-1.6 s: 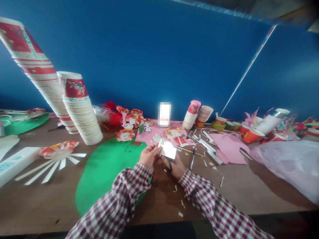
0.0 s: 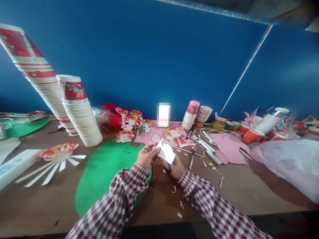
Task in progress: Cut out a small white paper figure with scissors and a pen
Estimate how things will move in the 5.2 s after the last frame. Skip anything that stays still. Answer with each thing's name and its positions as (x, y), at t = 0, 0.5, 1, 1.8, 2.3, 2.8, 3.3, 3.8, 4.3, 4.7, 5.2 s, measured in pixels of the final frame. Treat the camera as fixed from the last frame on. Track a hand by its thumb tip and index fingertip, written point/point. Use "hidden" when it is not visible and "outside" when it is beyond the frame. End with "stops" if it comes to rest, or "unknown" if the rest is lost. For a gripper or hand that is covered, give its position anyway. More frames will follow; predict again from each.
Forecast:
white paper cutout: (166, 152) (166, 152) (166, 152) (158, 152) (158, 156) (161, 154) (161, 155) (164, 151) (159, 153) stops
black-handled scissors: (168, 165) (168, 165) (169, 165) (167, 158) (170, 153) (170, 152) (169, 153) (173, 149) (168, 152) stops
left hand: (161, 147)/(157, 144) (161, 147)/(157, 144) (161, 146)/(157, 144) (154, 145)/(151, 141) (157, 147)/(155, 143) (159, 150)/(156, 144) (156, 147)/(155, 144) (153, 144)/(153, 147) (161, 153)/(156, 146) stops
right hand: (159, 160)/(157, 151) (159, 159)/(157, 150) (160, 159)/(157, 148) (160, 160)/(160, 159) (163, 155)/(165, 152) (164, 156)/(165, 149) (164, 156)/(164, 150) (168, 153)/(168, 148) (164, 154)/(165, 150) stops

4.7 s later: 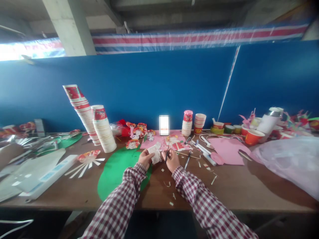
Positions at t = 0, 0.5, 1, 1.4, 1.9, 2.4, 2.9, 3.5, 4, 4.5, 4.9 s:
black-handled scissors: (167, 153) (166, 154) (165, 153) (165, 153) (165, 153) (165, 153) (165, 153) (163, 155) (163, 159) stops
right hand: (162, 153)/(164, 153) (162, 155)/(163, 152) (162, 155)/(162, 153) (162, 155)/(162, 153) (162, 155)/(162, 153) (161, 155)/(162, 154) (160, 155)/(162, 154) (159, 157)/(159, 154) (158, 160)/(155, 158) (157, 161)/(155, 159) (156, 162)/(154, 159)

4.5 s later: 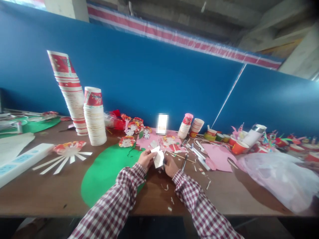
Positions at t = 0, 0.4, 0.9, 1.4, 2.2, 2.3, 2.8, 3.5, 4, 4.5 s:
black-handled scissors: (164, 161) (165, 161) (165, 166) stops

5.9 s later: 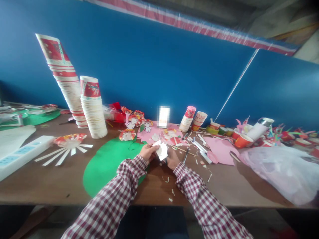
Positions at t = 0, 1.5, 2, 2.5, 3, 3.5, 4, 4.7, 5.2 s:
white paper cutout: (161, 150) (159, 150) (158, 150) (156, 150) stops
black-handled scissors: (166, 159) (166, 155) (165, 154) (165, 153) stops
right hand: (158, 156)/(155, 152) (160, 156)/(157, 154) (160, 155)/(158, 155) stops

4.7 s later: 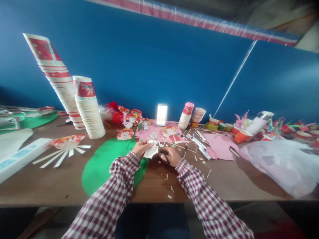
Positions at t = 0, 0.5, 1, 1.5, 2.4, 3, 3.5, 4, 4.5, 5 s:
white paper cutout: (151, 149) (152, 149) (152, 150) (151, 149) (148, 150) (147, 150) (146, 151) stops
left hand: (155, 144)/(154, 145) (157, 143)/(156, 144) (157, 144)/(156, 145) (156, 145)/(155, 146) (155, 147)/(154, 147) (154, 148)/(152, 148) (153, 149)/(152, 149) (153, 151)/(153, 150) stops
right hand: (159, 155)/(158, 156) (158, 154)/(157, 155) (158, 155)/(157, 155) (158, 154)/(158, 157) (159, 157)/(160, 158) (158, 158)/(160, 160) (158, 159)/(159, 161) stops

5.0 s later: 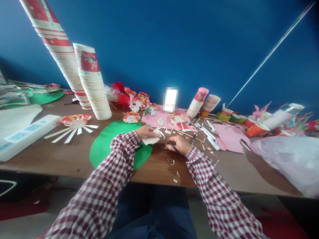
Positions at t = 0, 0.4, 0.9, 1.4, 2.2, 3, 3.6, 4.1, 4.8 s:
white paper cutout: (152, 137) (151, 137) (158, 124) (162, 121) (159, 123) stops
black-handled scissors: (168, 141) (168, 141) (171, 135) stops
left hand: (161, 137)/(159, 136) (160, 137)/(159, 136) (149, 114)/(157, 119) (166, 121)/(163, 123) (168, 124)/(164, 125) stops
right hand: (166, 146)/(167, 148) (166, 146)/(167, 148) (166, 138)/(166, 139) (167, 135)/(166, 136) (165, 137)/(163, 137) (165, 137)/(164, 136) (166, 137)/(164, 137) stops

